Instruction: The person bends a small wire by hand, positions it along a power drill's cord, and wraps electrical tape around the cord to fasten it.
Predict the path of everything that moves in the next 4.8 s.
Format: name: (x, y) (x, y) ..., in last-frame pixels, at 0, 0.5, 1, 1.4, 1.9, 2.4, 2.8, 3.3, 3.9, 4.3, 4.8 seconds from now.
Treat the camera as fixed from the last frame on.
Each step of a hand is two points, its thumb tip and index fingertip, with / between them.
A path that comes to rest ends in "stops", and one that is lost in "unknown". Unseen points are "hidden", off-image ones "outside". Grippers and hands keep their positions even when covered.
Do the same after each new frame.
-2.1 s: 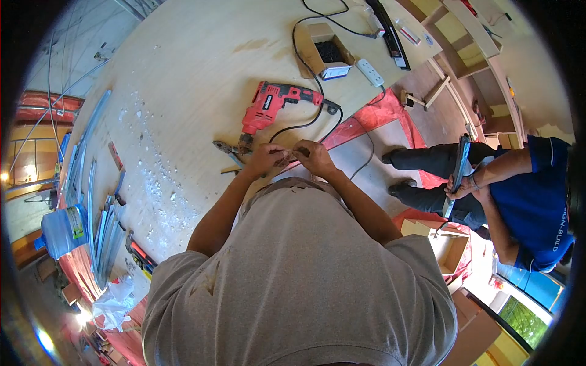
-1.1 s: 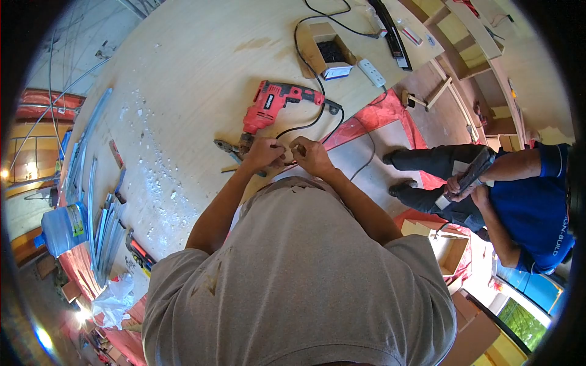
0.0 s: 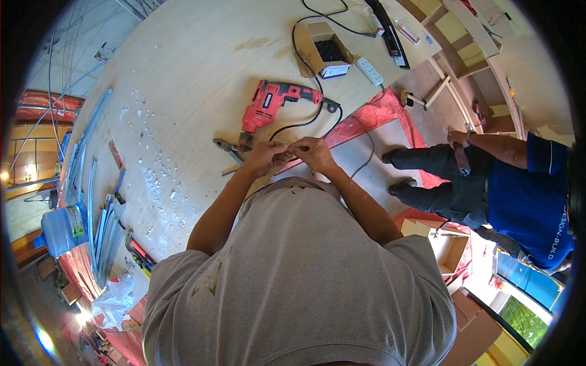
thin pale wire: (290, 147) (290, 148) (288, 148) (287, 146) (287, 146) (287, 144) (280, 152) (284, 146) (282, 150) stops
left hand: (285, 146)/(291, 149) (284, 146)/(288, 149) (283, 143)/(287, 147) (282, 141)/(285, 145) (283, 142)/(283, 147) (285, 142)/(285, 148) (275, 144)/(280, 146) (279, 144)/(282, 147) (276, 146)/(278, 150) (280, 150)/(280, 153) (278, 154)/(280, 158)

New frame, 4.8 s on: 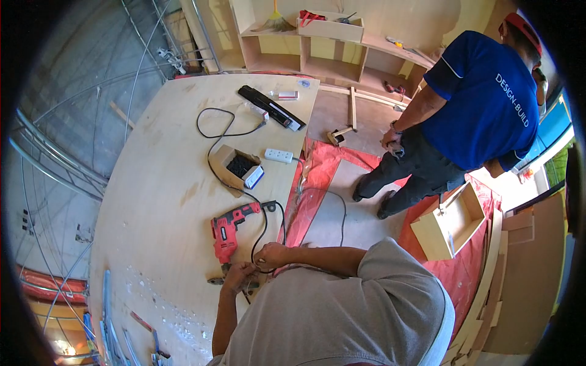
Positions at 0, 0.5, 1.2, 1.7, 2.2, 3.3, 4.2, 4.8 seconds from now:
left hand: (253, 265)/(257, 268) (257, 265)/(259, 266) (257, 265)/(257, 265) (259, 265)/(261, 262) (256, 263)/(256, 261) (261, 265)/(260, 259) (249, 277)/(249, 273) (251, 273)/(250, 268)

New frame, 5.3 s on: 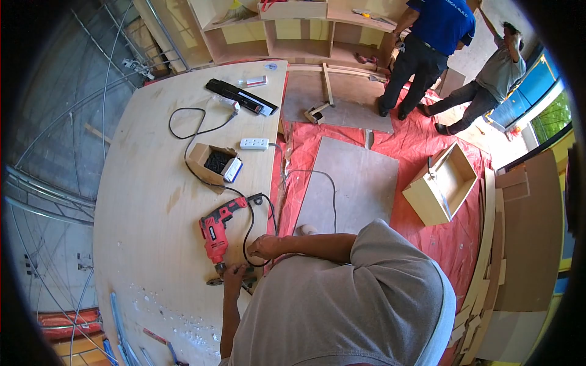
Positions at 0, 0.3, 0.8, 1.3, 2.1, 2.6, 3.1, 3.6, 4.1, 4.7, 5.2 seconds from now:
thin pale wire: (248, 253) (248, 254) (252, 251) (239, 258) (236, 254) (234, 252) (233, 257) (237, 258) (240, 267) (242, 262) (235, 264)
small black chuck key: (247, 289) (247, 289) (247, 289) (227, 271) (232, 264) (222, 267) (221, 269) (225, 265) (235, 273) (237, 272) (230, 274)
left hand: (244, 266)/(246, 265) (244, 269)/(245, 269) (243, 272)/(244, 271) (235, 268)/(233, 268) (236, 261)/(235, 261) (231, 262)/(230, 265) (232, 263)/(235, 266) (234, 260)/(238, 266) (242, 271)/(237, 276) (243, 270)/(240, 273) (237, 272)/(237, 278)
right hand: (254, 257)/(253, 255) (255, 258)/(255, 256) (261, 254)/(258, 253) (245, 260)/(244, 257) (235, 245)/(236, 251) (239, 241)/(237, 241) (236, 251)/(241, 250) (244, 262)/(237, 255) (252, 268)/(247, 266) (252, 262)/(250, 260) (254, 263)/(252, 260)

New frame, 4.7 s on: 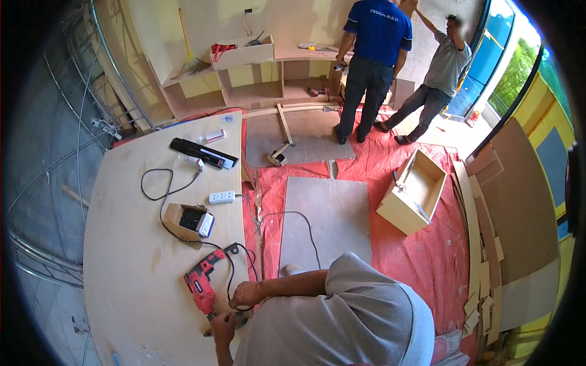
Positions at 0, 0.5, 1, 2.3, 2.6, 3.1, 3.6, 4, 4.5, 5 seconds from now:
thin pale wire: (231, 308) (224, 311) (227, 305) (212, 319) (208, 327) (207, 321) (200, 317) stops
small black chuck key: (227, 318) (220, 320) (221, 314) (192, 331) (189, 334) (185, 339) (178, 336) (177, 350) (173, 348) (160, 363)
left hand: (233, 315)/(231, 319) (227, 318)/(228, 323) (227, 309)/(228, 313) (199, 327)/(196, 318) (192, 338)/(189, 333) (192, 332)/(190, 328) (187, 327)/(184, 322) (169, 332)/(164, 326) (165, 335)/(157, 328) (143, 359)/(138, 357)
right hand: (240, 307)/(238, 305) (242, 307)/(239, 305) (236, 305)/(231, 301) (243, 295)/(239, 287) (242, 296)/(239, 289) (242, 296)/(234, 289) (217, 311)/(213, 309) (224, 299)/(223, 298) (221, 302)/(219, 301) (236, 296)/(236, 296)

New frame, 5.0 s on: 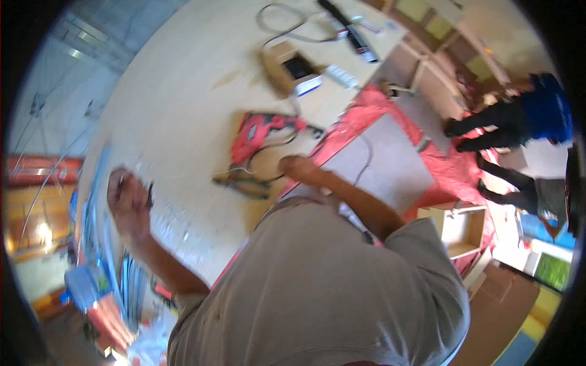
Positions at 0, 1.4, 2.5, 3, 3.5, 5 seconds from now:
thin pale wire: (233, 169) (197, 175) (291, 130) (320, 169) (321, 158) (312, 141)
small black chuck key: (150, 195) (140, 198) (293, 148) (336, 164) (318, 161) (319, 134)
left hand: (132, 180)/(128, 174) (116, 182)/(112, 176) (276, 124)/(279, 123) (307, 170)/(306, 158) (317, 165)/(318, 160) (309, 142)/(308, 143)
right hand: (283, 171)/(282, 170) (278, 172)/(281, 169) (296, 160)/(290, 152) (339, 166)/(334, 165) (332, 158)/(326, 153) (318, 140)/(326, 138)

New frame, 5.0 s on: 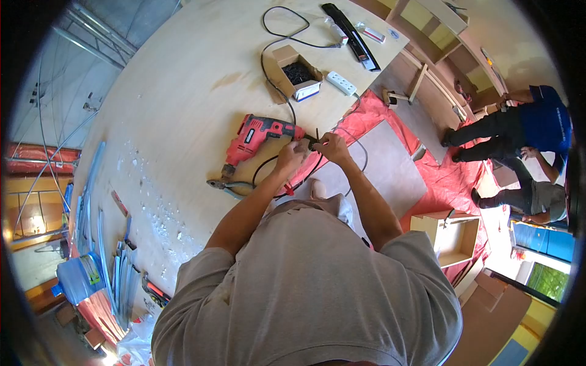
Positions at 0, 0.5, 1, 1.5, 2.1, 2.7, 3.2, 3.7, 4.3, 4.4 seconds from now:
thin pale wire: (309, 146) (312, 154) (311, 156) (316, 163) (289, 193) (299, 190) (305, 188) (305, 190) (309, 188) (306, 185)
black drill power cord with red tab: (289, 189) (289, 189) (289, 189) (289, 189) (285, 196) (295, 183) (301, 195) stops
left hand: (305, 148)/(304, 148) (307, 154)/(313, 156) (307, 156)/(311, 154) (304, 154)/(309, 151) (285, 201)/(286, 193) (291, 176)/(295, 180) (298, 194)/(300, 191) (290, 199)/(292, 195) stops
right hand: (314, 146)/(322, 145) (313, 156)/(321, 151) (310, 156)/(316, 153) (324, 156)/(321, 157) (291, 206)/(289, 202) (306, 201)/(304, 191) (301, 197)/(298, 191) (299, 193)/(295, 186) (304, 185)/(298, 180) (304, 186)/(298, 182)

